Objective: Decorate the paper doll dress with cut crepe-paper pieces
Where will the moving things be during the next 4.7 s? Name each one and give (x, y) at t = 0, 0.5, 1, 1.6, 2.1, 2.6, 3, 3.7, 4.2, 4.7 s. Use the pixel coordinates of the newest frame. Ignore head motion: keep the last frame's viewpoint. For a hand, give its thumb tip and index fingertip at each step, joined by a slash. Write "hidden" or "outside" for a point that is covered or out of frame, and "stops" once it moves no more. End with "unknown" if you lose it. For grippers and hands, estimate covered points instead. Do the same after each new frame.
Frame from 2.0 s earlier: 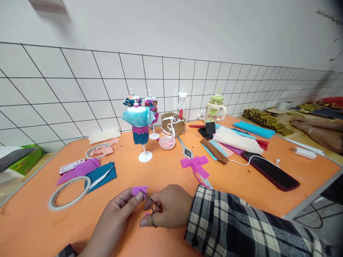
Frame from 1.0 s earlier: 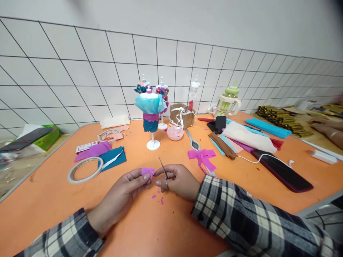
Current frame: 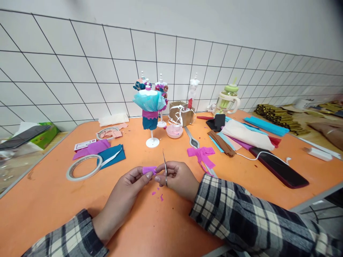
small folded purple crepe-paper piece: (149, 171) (151, 174) (147, 170) (150, 176) (153, 179) (149, 175) (151, 177) (152, 180) (146, 173) (149, 175)
small metal scissors: (166, 169) (167, 166) (170, 167) (166, 172) (166, 177) (169, 169) (169, 168) (166, 172) (170, 166) (167, 171)
left hand: (153, 174)/(155, 174) (154, 177)/(152, 180) (152, 172)/(153, 173) (155, 178)/(157, 180) (155, 182)/(159, 181) (154, 177)/(155, 178) (155, 180)/(157, 181) (157, 182)/(159, 185) (151, 176)/(153, 178) (152, 177)/(152, 178)
right hand: (152, 180)/(155, 174) (153, 175)/(158, 175) (157, 176)/(155, 176) (159, 180)/(155, 177) (159, 186)/(160, 177) (157, 176)/(157, 176) (155, 179)/(158, 178) (159, 183)/(158, 182) (158, 175)/(159, 173) (154, 182)/(156, 180)

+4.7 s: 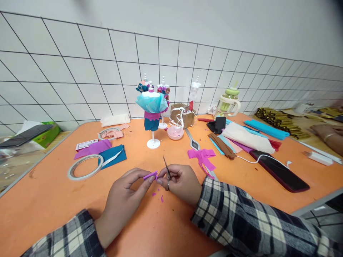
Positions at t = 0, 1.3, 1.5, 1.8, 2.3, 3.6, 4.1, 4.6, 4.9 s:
small metal scissors: (168, 172) (169, 170) (169, 170) (174, 164) (171, 172) (175, 166) (170, 192) (161, 186) (159, 185)
right hand: (155, 182)/(157, 180) (159, 180)/(158, 180) (160, 178)/(161, 178) (164, 169)/(165, 169) (155, 181)/(158, 179) (159, 172)/(161, 171) (163, 212)/(164, 205) (149, 204)/(160, 193) (147, 201)/(160, 194)

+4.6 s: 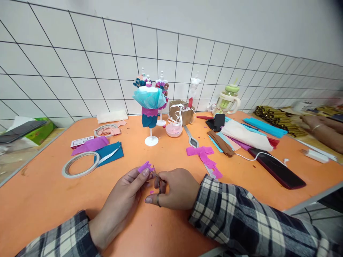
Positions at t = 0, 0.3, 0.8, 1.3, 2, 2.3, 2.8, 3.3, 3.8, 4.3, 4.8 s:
small folded purple crepe-paper piece: (145, 168) (144, 169) (145, 167) (144, 168) (145, 169) (145, 168) (146, 178) (150, 183) (149, 182) stops
small metal scissors: (159, 184) (157, 182) (156, 184) (158, 182) (158, 185) (158, 185) (168, 194) (168, 199) stops
left hand: (151, 170)/(154, 172) (151, 171)/(154, 173) (150, 170)/(152, 175) (149, 171)/(152, 176) (151, 172)/(153, 179) (151, 173)/(153, 180) (151, 180)/(152, 184) (155, 186)/(156, 189) (154, 185)/(154, 189) (151, 182)/(156, 182) (152, 183)/(154, 186)
right hand: (146, 202)/(158, 191) (145, 199)/(158, 191) (143, 201)/(157, 193) (146, 197)/(158, 192) (143, 203)/(157, 195) (143, 202)/(157, 195) (157, 217)/(166, 211) (161, 226)/(175, 217) (161, 224)/(174, 217) (162, 224)/(172, 217) (160, 221)/(172, 217)

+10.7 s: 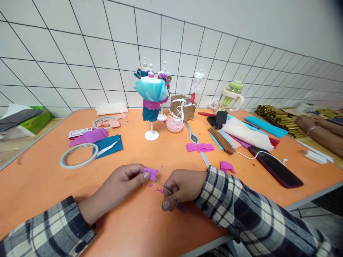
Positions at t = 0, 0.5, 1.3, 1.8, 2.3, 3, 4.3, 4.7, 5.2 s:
small folded purple crepe-paper piece: (151, 174) (151, 175) (151, 173) (148, 169) (148, 168) (150, 170) (151, 173) (151, 172) (149, 169)
left hand: (151, 174)/(153, 181) (152, 175)/(154, 181) (151, 174)/(153, 178) (148, 170)/(150, 173) (148, 169)/(148, 176) (149, 172)/(153, 177) (153, 175)/(154, 179) (153, 174)/(153, 180) (151, 171)/(150, 176)
right hand: (160, 216)/(171, 210) (160, 217)/(170, 211) (161, 218)/(165, 210) (157, 211)/(166, 207) (156, 211)/(167, 205) (157, 214)/(168, 208) (159, 214)/(169, 208) (158, 214)/(168, 208) (157, 214)/(163, 205)

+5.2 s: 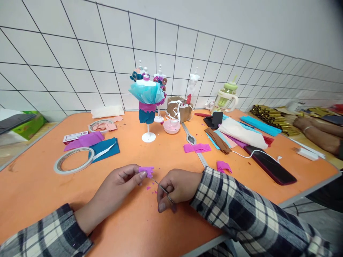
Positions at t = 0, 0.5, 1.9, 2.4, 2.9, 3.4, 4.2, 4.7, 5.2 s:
small folded purple crepe-paper piece: (146, 171) (143, 167) (145, 168) (144, 168) (142, 166) (129, 163) (119, 165) (117, 162) (110, 160)
small metal scissors: (166, 192) (165, 166) (157, 179) (156, 177) (157, 177) (167, 159) (156, 164) (152, 161) (147, 164)
left hand: (148, 174)/(147, 178) (141, 172)/(143, 171) (144, 174)/(150, 176) (144, 173)/(147, 177) (142, 171)/(146, 174) (126, 163)/(130, 164) (117, 160)/(120, 166) (116, 160)/(116, 161) (107, 159)/(111, 160)
right hand: (154, 217)/(161, 208) (153, 178)/(159, 174) (153, 185)/(159, 182) (153, 183)/(160, 179) (150, 192)/(155, 180) (159, 172)/(163, 156) (153, 181)/(158, 161) (149, 175)/(156, 160) (145, 183)/(153, 170)

